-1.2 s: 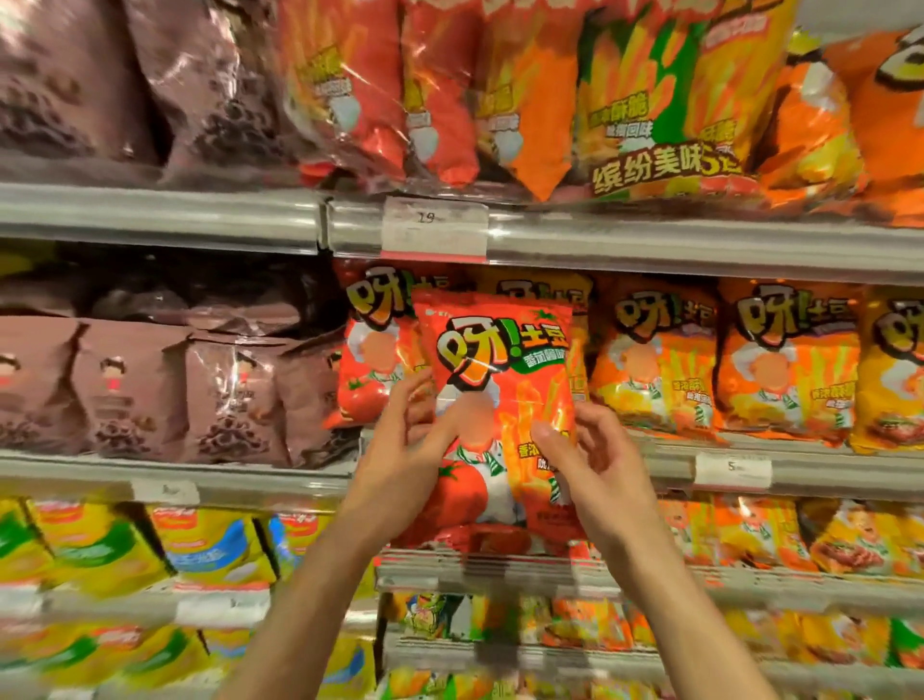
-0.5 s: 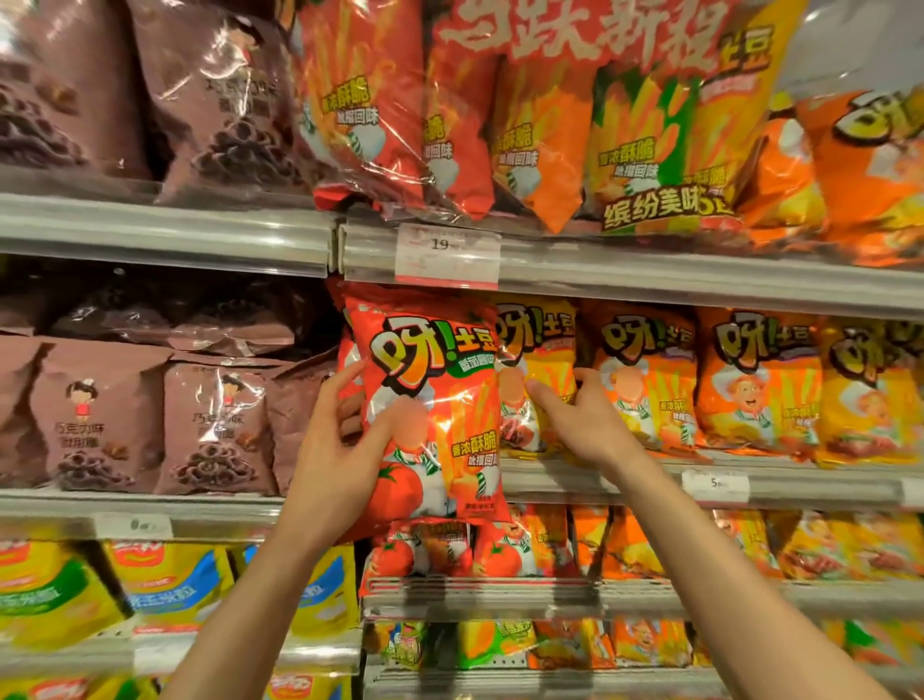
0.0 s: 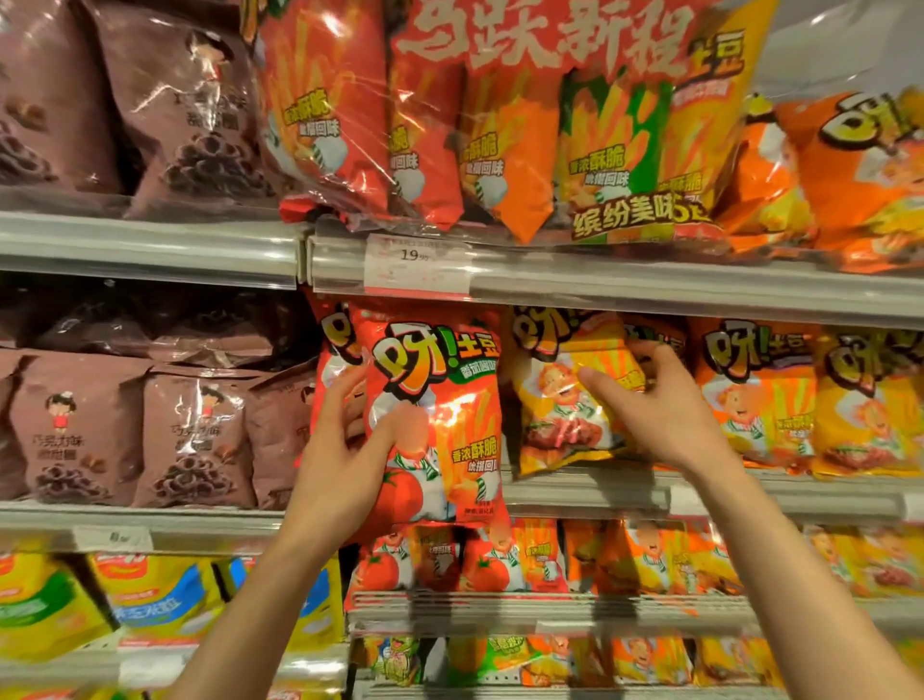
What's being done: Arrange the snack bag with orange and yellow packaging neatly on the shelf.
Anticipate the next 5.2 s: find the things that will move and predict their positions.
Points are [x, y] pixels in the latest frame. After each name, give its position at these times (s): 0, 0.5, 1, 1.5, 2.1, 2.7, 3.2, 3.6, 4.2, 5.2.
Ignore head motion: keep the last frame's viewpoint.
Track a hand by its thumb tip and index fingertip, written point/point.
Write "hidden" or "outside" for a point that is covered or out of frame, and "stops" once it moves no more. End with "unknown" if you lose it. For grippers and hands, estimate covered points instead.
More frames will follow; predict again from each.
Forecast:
red tomato-flavor snack bag: [430, 416] [500, 379] [510, 388] [505, 386] [505, 386] hidden hidden hidden hidden hidden
yellow steak-flavor snack bag: [576, 390] [692, 408] [657, 413] [644, 481] outside outside outside outside outside outside
left hand: [402, 410]/[380, 363] [488, 357]/[457, 337] [508, 382]/[482, 345] [619, 496]/[596, 436] outside outside [922, 408]/[887, 365] outside/[886, 362] [917, 402]/[874, 357] [922, 405]/[874, 366]
right hand: [585, 367]/[629, 343] [717, 407]/[752, 381] [684, 419]/[719, 392] [664, 505]/[694, 478] outside outside outside outside outside outside

